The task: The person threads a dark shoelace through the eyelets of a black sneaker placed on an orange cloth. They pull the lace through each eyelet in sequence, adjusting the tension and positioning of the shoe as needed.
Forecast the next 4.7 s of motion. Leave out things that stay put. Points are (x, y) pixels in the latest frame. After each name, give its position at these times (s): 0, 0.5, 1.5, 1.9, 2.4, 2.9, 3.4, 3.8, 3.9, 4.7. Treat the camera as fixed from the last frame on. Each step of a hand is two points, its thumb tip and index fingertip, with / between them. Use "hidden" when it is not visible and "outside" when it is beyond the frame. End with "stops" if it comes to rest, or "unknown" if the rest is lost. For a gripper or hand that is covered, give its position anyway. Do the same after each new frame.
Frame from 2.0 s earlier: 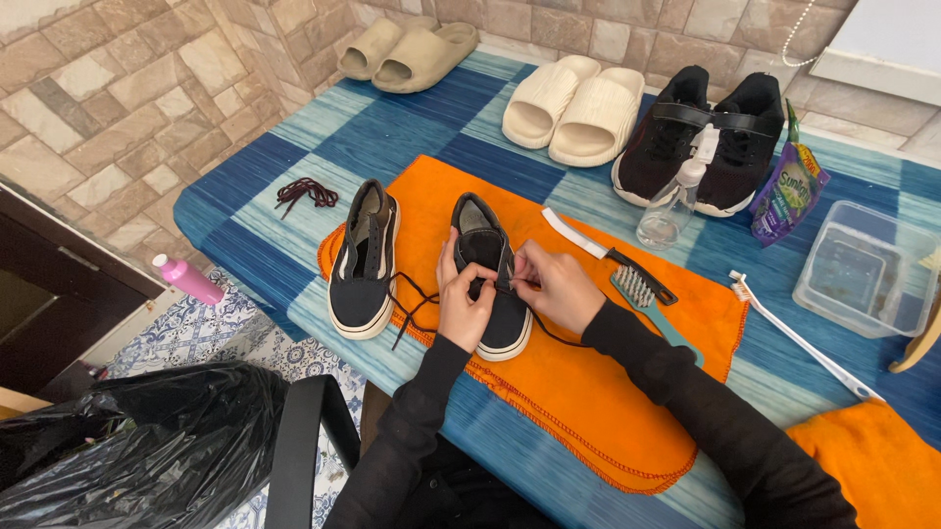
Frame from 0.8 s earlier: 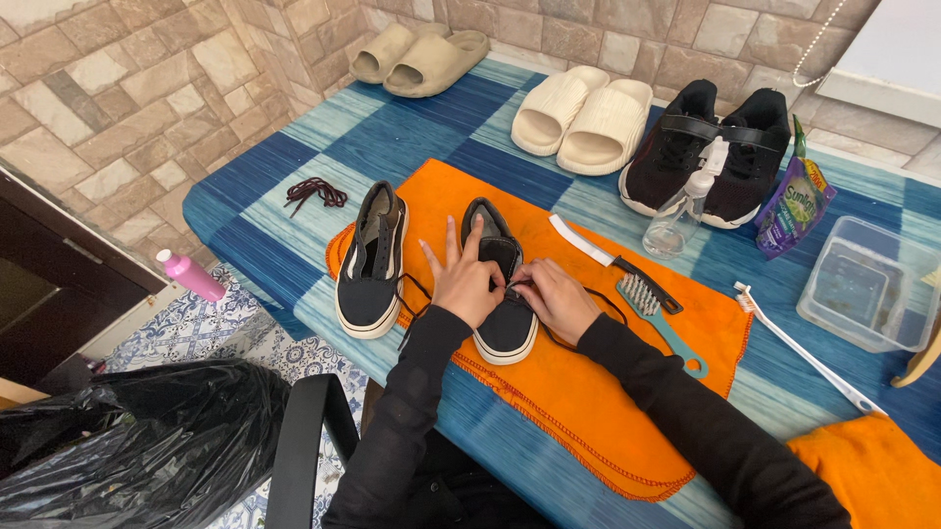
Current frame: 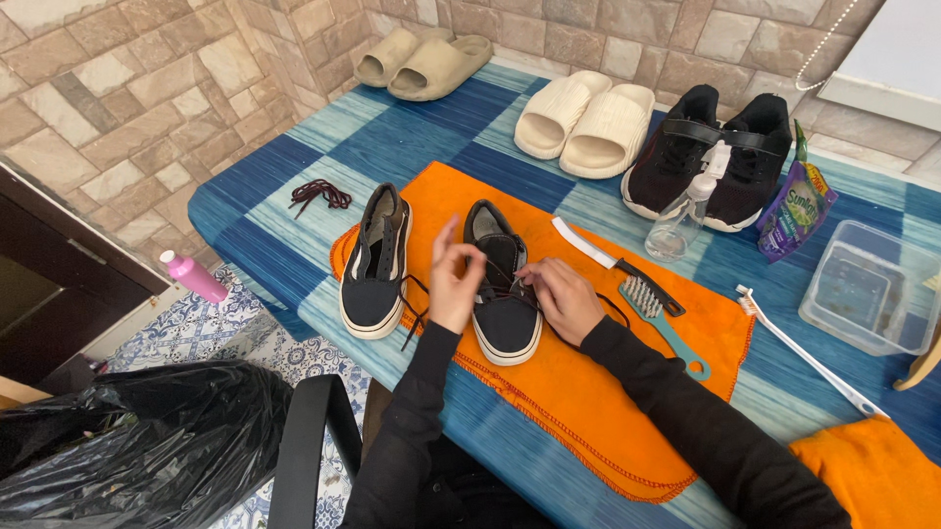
left hand: (486, 261)/(486, 260) (471, 259)/(473, 250) (503, 292)/(493, 292) (447, 260)/(455, 268) (509, 286)/(500, 282) (475, 289)/(468, 288) (411, 256)/(424, 277) (497, 272)/(493, 234) (509, 274)/(485, 225) (427, 240)/(448, 235)

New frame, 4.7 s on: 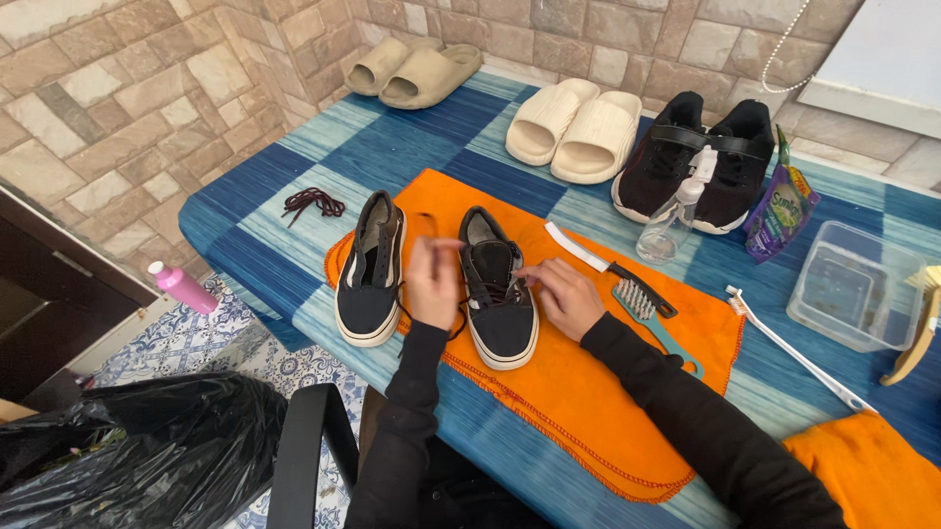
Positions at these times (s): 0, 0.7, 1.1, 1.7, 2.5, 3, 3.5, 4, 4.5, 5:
left hand: (423, 245)/(444, 239) (493, 284)/(484, 288) (493, 279)/(484, 286) (494, 279)/(484, 288) (494, 278)/(481, 288) (493, 279)/(482, 288) (492, 277)/(482, 286) (488, 274)/(482, 287) (478, 269)/(476, 284) (472, 263)/(478, 279)
right hand: (546, 282)/(518, 275) (519, 294)/(518, 288) (522, 289)/(520, 286) (518, 293)/(516, 290) (519, 296)/(514, 295) (516, 298)/(514, 296) (520, 294)/(519, 295) (520, 287)/(520, 282) (514, 293)/(509, 284) (513, 296)/(502, 284)

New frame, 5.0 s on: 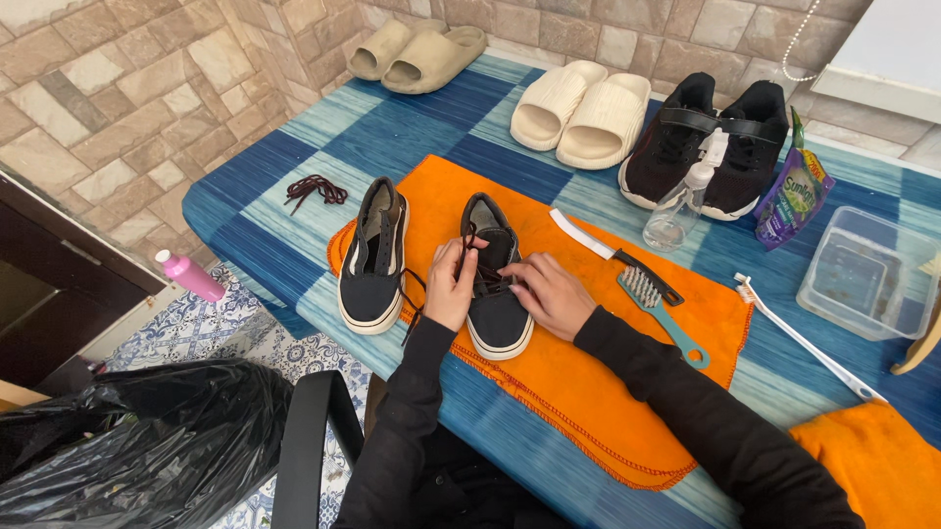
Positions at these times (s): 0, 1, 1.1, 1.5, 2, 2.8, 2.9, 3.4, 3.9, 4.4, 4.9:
dark shoelace: (490, 279) (506, 268) (513, 258) (543, 269) (531, 277) (442, 292) (438, 300) (433, 309) (445, 289) (441, 303) (454, 301)
left hand: (473, 249)/(479, 266) (492, 235)/(500, 251) (523, 235)/(526, 235) (578, 327)/(568, 281) (453, 310)/(448, 293) (448, 320)/(439, 327) (442, 319)/(434, 334) (453, 331)/(426, 348) (425, 294)/(433, 316) (394, 285)/(418, 276) (414, 279)/(433, 265)
right hand: (515, 284)/(504, 271) (529, 257)/(521, 246) (522, 273)/(515, 221) (573, 257)/(563, 254) (602, 302)/(570, 281) (426, 284)/(402, 285) (435, 283)/(398, 292) (428, 297)/(418, 284) (426, 251)/(424, 235) (451, 276)/(429, 276) (458, 296)/(451, 286)

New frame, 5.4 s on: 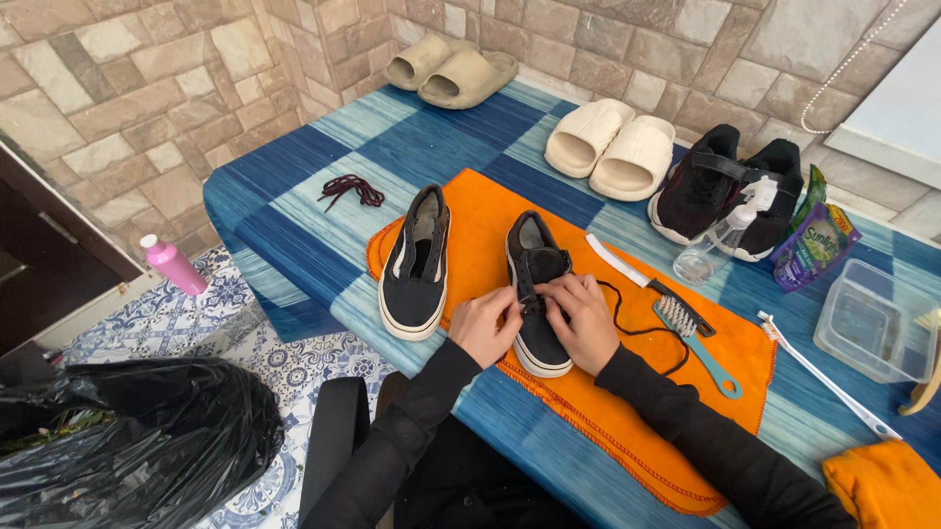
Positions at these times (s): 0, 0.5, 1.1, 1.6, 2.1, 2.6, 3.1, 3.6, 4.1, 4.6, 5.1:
dark shoelace: (535, 304) (536, 305) (536, 305) (537, 304) (536, 303) (533, 299) (539, 297) (562, 273) (547, 295) (546, 293) (576, 290)
left hand: (520, 305)/(511, 318) (517, 308)/(508, 320) (517, 300)/(508, 316) (524, 305)/(512, 320) (523, 302)/(515, 318) (523, 298)/(514, 311) (525, 300)/(528, 275) (510, 305)/(532, 285) (502, 296)/(536, 283) stops
right hand: (546, 299)/(536, 293) (549, 299)/(536, 301) (547, 301)/(534, 299) (548, 301)/(535, 297) (545, 301)/(536, 296) (540, 296)/(532, 295) (542, 293)/(543, 290) (646, 227)/(646, 227) (560, 279)/(559, 265) (557, 287)/(563, 281) (629, 283)/(631, 273)

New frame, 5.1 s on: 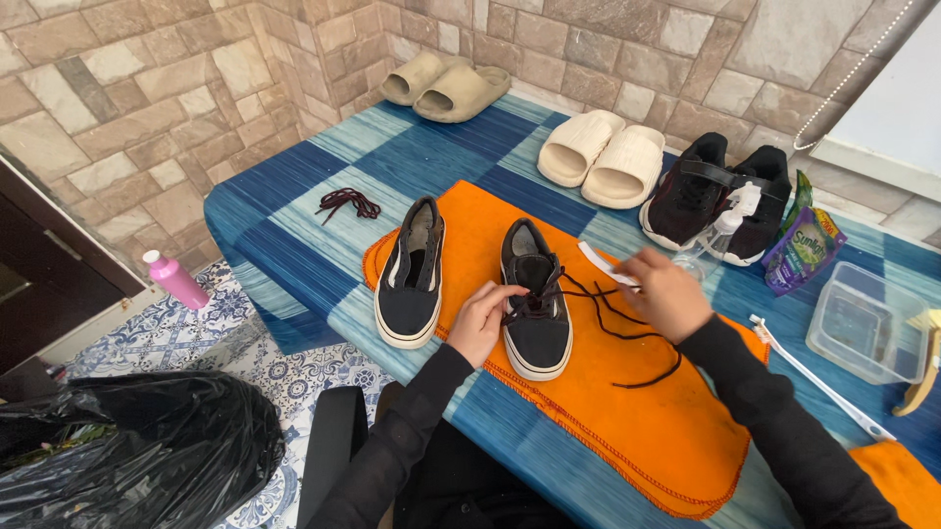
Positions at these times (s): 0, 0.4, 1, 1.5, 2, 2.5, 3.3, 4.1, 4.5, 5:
dark shoelace: (570, 298) (533, 305) (570, 296) (536, 305) (537, 304) (552, 305) (580, 304) (565, 299) (547, 305) (538, 307)
left hand: (495, 303)/(527, 293) (501, 301)/(527, 291) (500, 301)/(526, 291) (523, 313)/(525, 295) (513, 305)/(526, 296) (523, 305)/(533, 289) (547, 293)/(555, 281) (560, 259)/(552, 253) (450, 237)/(472, 234) (457, 299)/(444, 290)
right hand: (622, 291)/(624, 281) (537, 300)/(539, 297) (625, 275)/(630, 273) (539, 299)/(541, 292) (544, 294)/(550, 290) (557, 283)/(557, 274) (592, 332)/(584, 327) (585, 310)/(580, 276) (607, 297)/(602, 288) (575, 301)/(567, 271)

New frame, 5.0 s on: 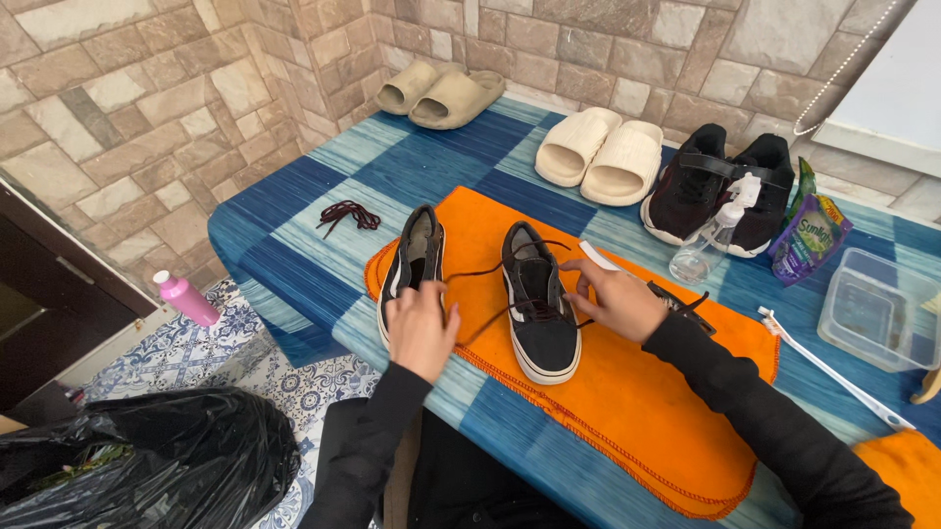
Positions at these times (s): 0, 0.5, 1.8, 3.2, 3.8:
dark shoelace: (535, 307) (538, 305) (576, 297) (573, 323) (565, 313)
left hand: (454, 303)/(441, 295) (500, 281)/(494, 267) (521, 306)/(511, 322) (517, 300)/(533, 297) (540, 299)/(546, 300)
right hand: (572, 300)/(563, 270) (565, 298)/(550, 275) (731, 196)/(681, 238) (616, 304)/(608, 287) (585, 300)/(566, 294)

